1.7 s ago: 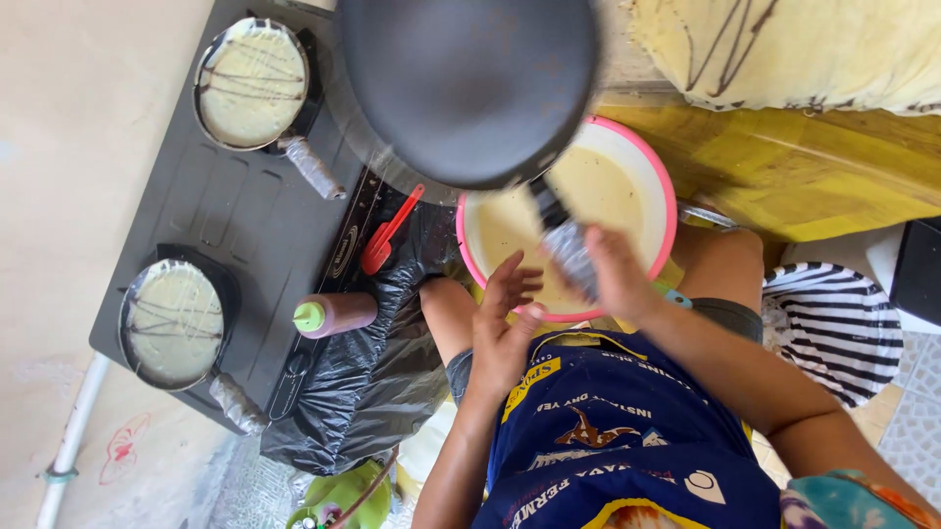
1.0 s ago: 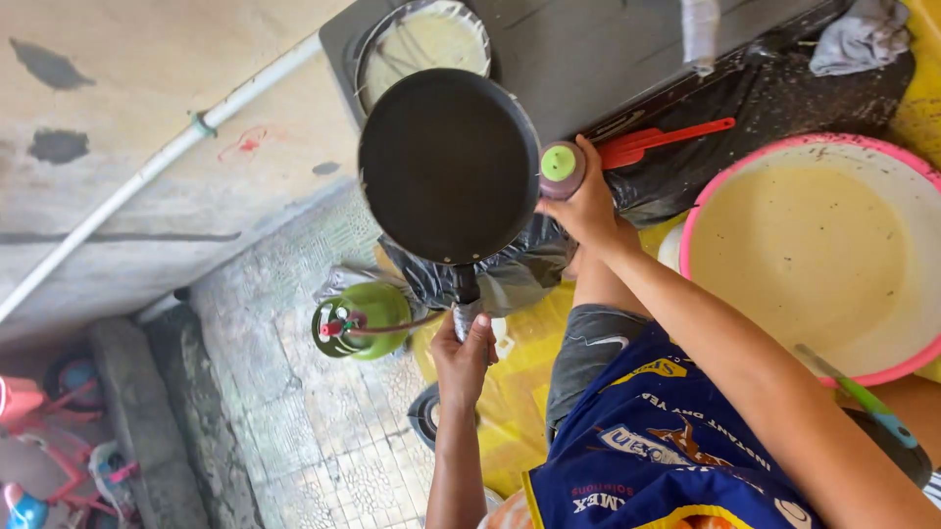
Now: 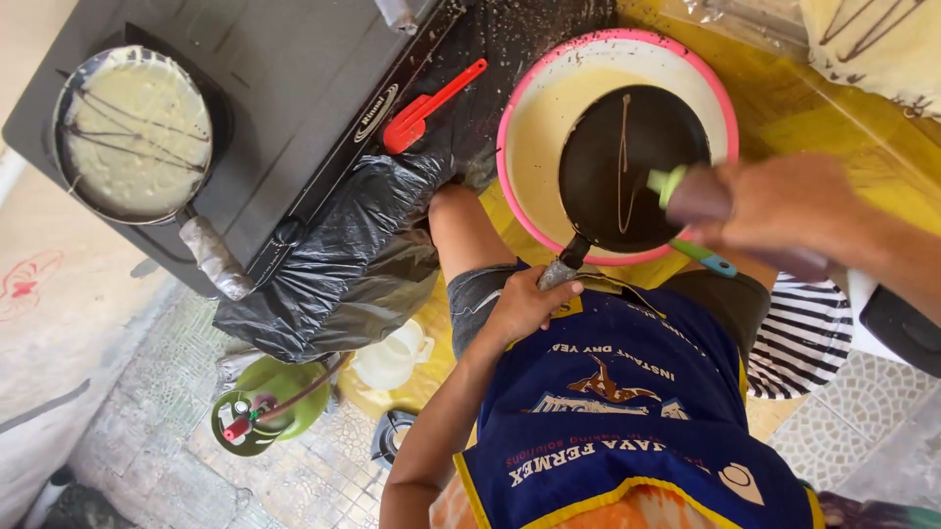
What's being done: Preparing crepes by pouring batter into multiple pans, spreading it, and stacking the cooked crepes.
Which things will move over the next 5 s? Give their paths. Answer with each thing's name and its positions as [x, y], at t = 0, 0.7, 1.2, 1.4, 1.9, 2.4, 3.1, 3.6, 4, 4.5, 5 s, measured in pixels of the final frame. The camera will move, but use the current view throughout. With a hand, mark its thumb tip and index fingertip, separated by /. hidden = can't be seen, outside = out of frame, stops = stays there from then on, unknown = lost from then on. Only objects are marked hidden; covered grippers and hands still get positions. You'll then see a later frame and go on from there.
black frying pan with wrapped handle: [632, 170] [21, 86] [370, 59] [539, 118] [592, 120] [625, 115] [595, 87] [671, 122] [708, 138] [740, 118] [687, 104]
chocolate squeeze bottle with green cap: [728, 213] [437, 160] [375, 175] [353, 180] stops
ladle with green handle: [697, 254] [697, 254] [697, 254] [672, 234] [750, 179] [703, 160] [720, 102] [715, 134] [726, 143] [784, 154] [792, 186]
left hand: [581, 283]/[557, 296] [367, 295]/[345, 304] [436, 282]/[420, 291] [505, 259]/[482, 278] [524, 232]/[489, 249] [552, 196]/[532, 225] [554, 228]/[563, 243] [594, 189]/[588, 222] [618, 227]/[589, 251] [616, 247]/[598, 259] [590, 233]/[575, 250]
right hand: [691, 246]/[727, 201] [441, 208]/[433, 136] [502, 199]/[510, 162] [671, 238]/[694, 242] [824, 227]/[813, 217] [785, 223]/[779, 180] [808, 189]/[812, 137] [783, 214]/[797, 170] [779, 217]/[792, 183] [861, 245]/[882, 203] [877, 272]/[904, 235]

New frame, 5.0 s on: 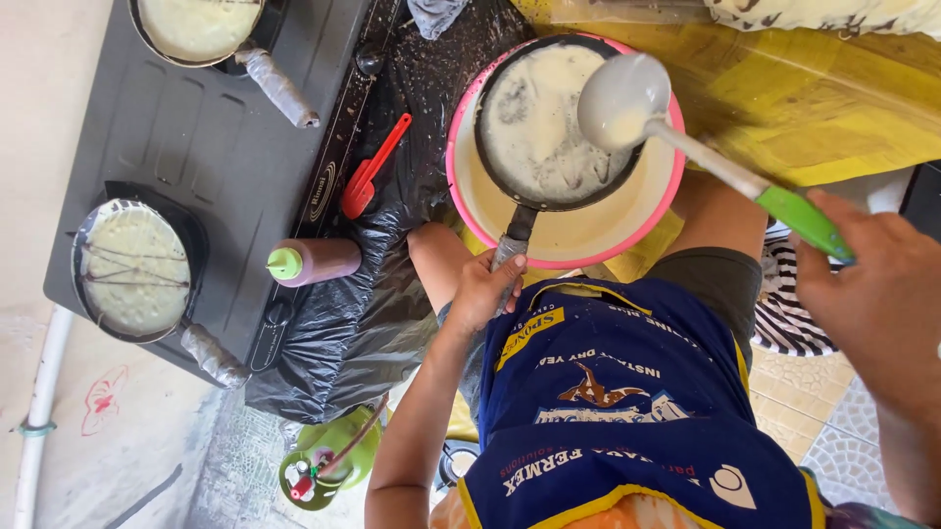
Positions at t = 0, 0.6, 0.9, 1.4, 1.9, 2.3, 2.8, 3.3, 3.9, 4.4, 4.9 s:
black frying pan with wrapped handle: [560, 123] [529, 132] [578, 141] [534, 144] [512, 160] [478, 169] outside [261, 117] stops
black frying pan with wrapped handle: [198, 21] [198, 21] [198, 21] [198, 21] [198, 21] outside outside outside outside [394, 20] [126, 359]
ladle with green handle: [709, 159] [666, 181] [634, 226] [631, 232] [655, 234] stops
left hand: [525, 257]/[519, 274] [489, 250]/[460, 259] [478, 261]/[476, 281] [500, 249]/[483, 265] [514, 248]/[493, 258] [494, 253]/[493, 286] [269, 75]/[300, 94] [262, 113]/[280, 141] [448, 226]/[407, 222] [599, 259]/[552, 191] [338, 426]/[337, 425]
right hand: [802, 230]/[817, 188] [733, 233]/[725, 196] [680, 222]/[682, 241] [639, 226]/[666, 239] [426, 156]/[422, 129] [238, 67]/[252, 100] [563, 24]/[519, 41] [780, 203]/[749, 179] [832, 111]/[906, 47] [576, 225]/[572, 211] [334, 298]/[314, 222]

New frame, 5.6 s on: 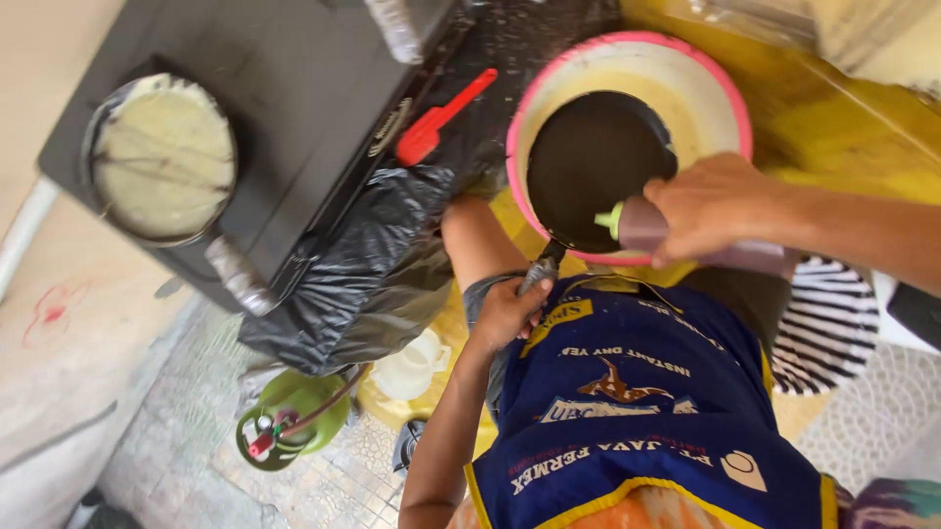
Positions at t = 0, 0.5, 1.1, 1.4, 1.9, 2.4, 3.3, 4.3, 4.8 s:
black frying pan with wrapped handle: [600, 172] [659, 162] [219, 124] [116, 160] [406, 55] [930, 254] [454, 90] [587, 111] [638, 103]
chocolate squeeze bottle with green cap: [669, 232] [794, 194] [470, 145] [378, 195] [361, 198] stops
ladle with green handle: [710, 241] [710, 241] [710, 241] [710, 241] [710, 241] [710, 241] hidden [733, 174] [735, 160]
red plastic spatula: [441, 118] [441, 118] [441, 118] [441, 118] [517, 97] [902, 318] hidden [449, 116] [449, 116]
left hand: [546, 279]/[536, 309] [590, 270]/[568, 301] [372, 315]/[388, 329] [327, 359]/[350, 367] [437, 257]/[441, 281] [762, 281]/[727, 292] [476, 293]/[483, 314] [538, 232]/[517, 268] [567, 191]/[545, 232]
right hand: [650, 262]/[661, 195] [736, 215]/[770, 180] [464, 188]/[462, 116] [391, 226]/[370, 165] [547, 119]/[532, 102] [885, 340]/[894, 322] [594, 153]/[576, 141] [807, 205]/[799, 204] [823, 214]/[824, 173]

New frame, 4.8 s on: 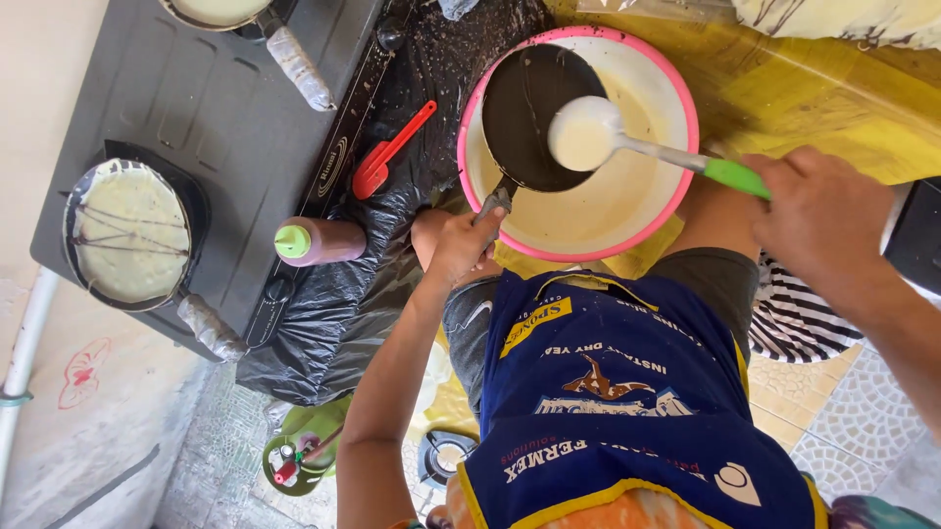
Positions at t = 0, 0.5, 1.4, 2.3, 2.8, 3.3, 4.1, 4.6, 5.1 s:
black frying pan with wrapped handle: [544, 118] [499, 104] [592, 136] [644, 98] [653, 69] [675, 99] [685, 93] [582, 103] [588, 117]
ladle with green handle: [662, 151] [629, 75] [660, 115] [745, 26] [696, 97] [765, 35] [837, 63] [734, 129] [638, 219]
left hand: [501, 208]/[487, 250] [463, 204]/[476, 237] [540, 189]/[532, 229] [591, 250]/[587, 268] [576, 240]/[562, 258] [556, 229]/[550, 260] [553, 220]/[539, 254] [508, 239]/[467, 247] [502, 232]/[470, 254]
right hand: [754, 194]/[749, 152] [745, 124]/[714, 97] [746, 175]/[748, 127] [841, 89]/[836, 63] [824, 170]/[806, 118] [892, 122]/[866, 79] [901, 172]/[930, 136] [788, 191]/[800, 157] [672, 232]/[668, 230]

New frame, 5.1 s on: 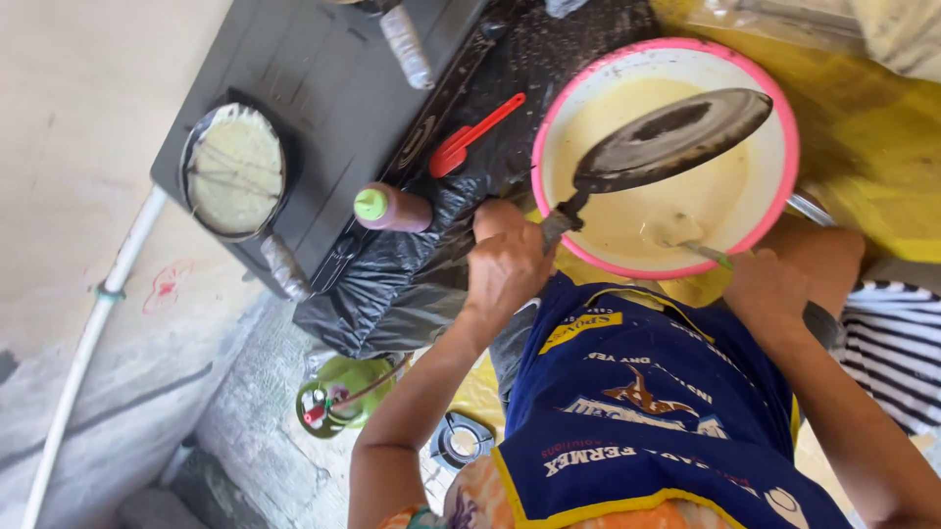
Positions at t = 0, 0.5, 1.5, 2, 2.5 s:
black frying pan with wrapped handle: [673, 141] [613, 160] [213, 175] [230, 172] [230, 172]
black frying pan with wrapped handle: [235, 170] [235, 170] [273, 116] [756, 32] outside
ladle with green handle: [703, 251] [728, 261] stops
left hand: [562, 238]/[527, 252] [577, 247]/[577, 271] [285, 240]/[312, 252] [258, 307]/[306, 269] [436, 284]/[475, 295]
right hand: [737, 272]/[734, 269] [549, 296]/[543, 287] [411, 247]/[396, 238] [776, 211]/[734, 190] outside

